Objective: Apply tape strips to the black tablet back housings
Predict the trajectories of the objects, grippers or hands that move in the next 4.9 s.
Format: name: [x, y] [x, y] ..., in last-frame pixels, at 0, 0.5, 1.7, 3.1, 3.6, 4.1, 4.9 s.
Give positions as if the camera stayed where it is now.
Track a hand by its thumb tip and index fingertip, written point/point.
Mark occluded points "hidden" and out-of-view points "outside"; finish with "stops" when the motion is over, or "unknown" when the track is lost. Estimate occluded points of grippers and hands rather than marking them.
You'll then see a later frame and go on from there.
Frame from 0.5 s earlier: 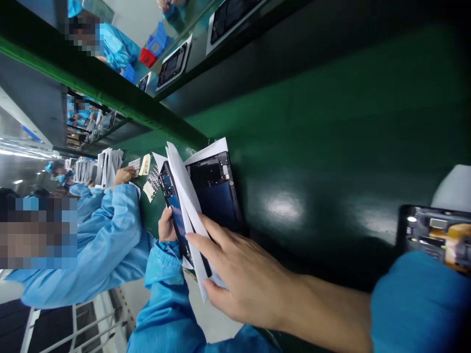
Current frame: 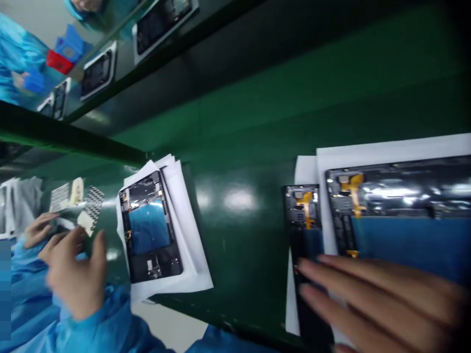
black tablet back housing on white sheet: [412, 235] hidden [453, 269] stops
wide white tape strip: hidden hidden outside [361, 167] [373, 165] stops

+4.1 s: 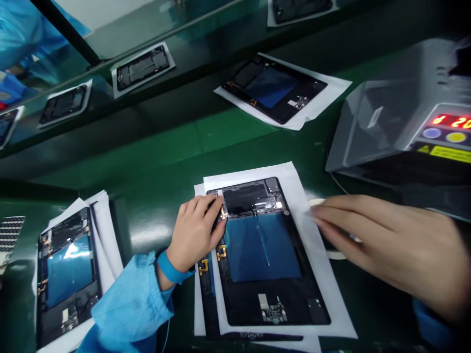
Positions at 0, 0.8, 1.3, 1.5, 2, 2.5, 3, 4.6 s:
black tablet back housing on white sheet: [263, 249] [263, 249] [263, 249] [263, 249] [263, 249] [263, 249] [260, 253] [82, 272]
wide white tape strip: [220, 194] [220, 194] [220, 194] [220, 194] [220, 194] [220, 194] [220, 194] [28, 225]
small white tape strip: [316, 204] [278, 200] [279, 194] [276, 194] [275, 196] [275, 198] [274, 199] [108, 202]
left hand: [223, 217]/[223, 198] [274, 202]/[269, 207] [275, 202]/[269, 207] [274, 202]/[269, 208] [274, 202]/[269, 209] [273, 202]/[267, 209] [202, 190]/[201, 192] [36, 249]/[50, 242]
right hand: [322, 221]/[317, 213] [286, 217]/[276, 202] [285, 195]/[282, 186] [284, 197]/[280, 191] [284, 198]/[281, 192] [281, 200]/[279, 200] [283, 222]/[274, 203] unknown

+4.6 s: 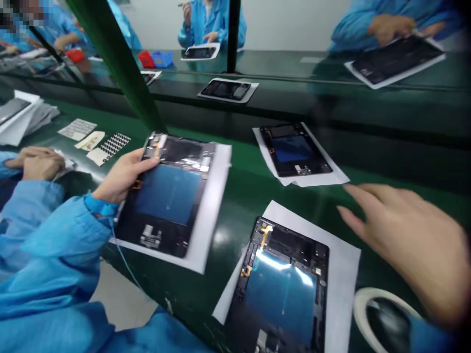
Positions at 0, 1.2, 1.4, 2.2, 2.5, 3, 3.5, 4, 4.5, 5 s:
black tablet back housing on white sheet: [167, 195] [161, 182] stops
black tablet back housing on white sheet: [280, 296] [296, 280] [296, 280] [300, 286] stops
wide white tape strip: [161, 142] [157, 154] stops
small white tape strip: [207, 161] [184, 161] stops
small white tape strip: hidden outside outside outside [449, 293] [356, 251] [350, 251] [345, 251] [347, 252] [350, 253]
left hand: [167, 161]/[170, 162] [264, 254]/[267, 228] [266, 251]/[267, 232] [270, 251]/[269, 238] [296, 249]/[301, 238] [345, 262]/[327, 260] [342, 256]/[329, 259] [342, 258]/[328, 260] [337, 255]/[328, 259] [342, 254]/[331, 256]

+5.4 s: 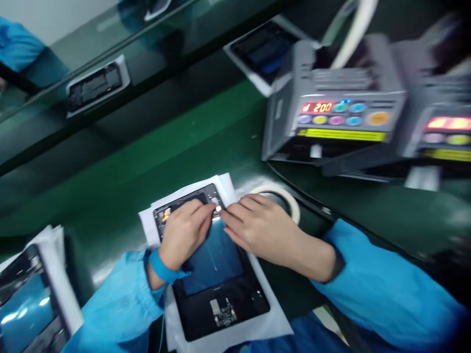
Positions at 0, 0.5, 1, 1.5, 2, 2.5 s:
wide white tape strip: [422, 177] [428, 179] [267, 202] [187, 214] [191, 212] [193, 215]
left hand: [212, 211]/[217, 207] [214, 219]/[217, 204] [200, 240]/[201, 227] [176, 238]/[176, 225] [174, 237]/[177, 227] [179, 238]/[183, 233]
right hand: [231, 223]/[225, 212] [330, 232]/[320, 211] unknown

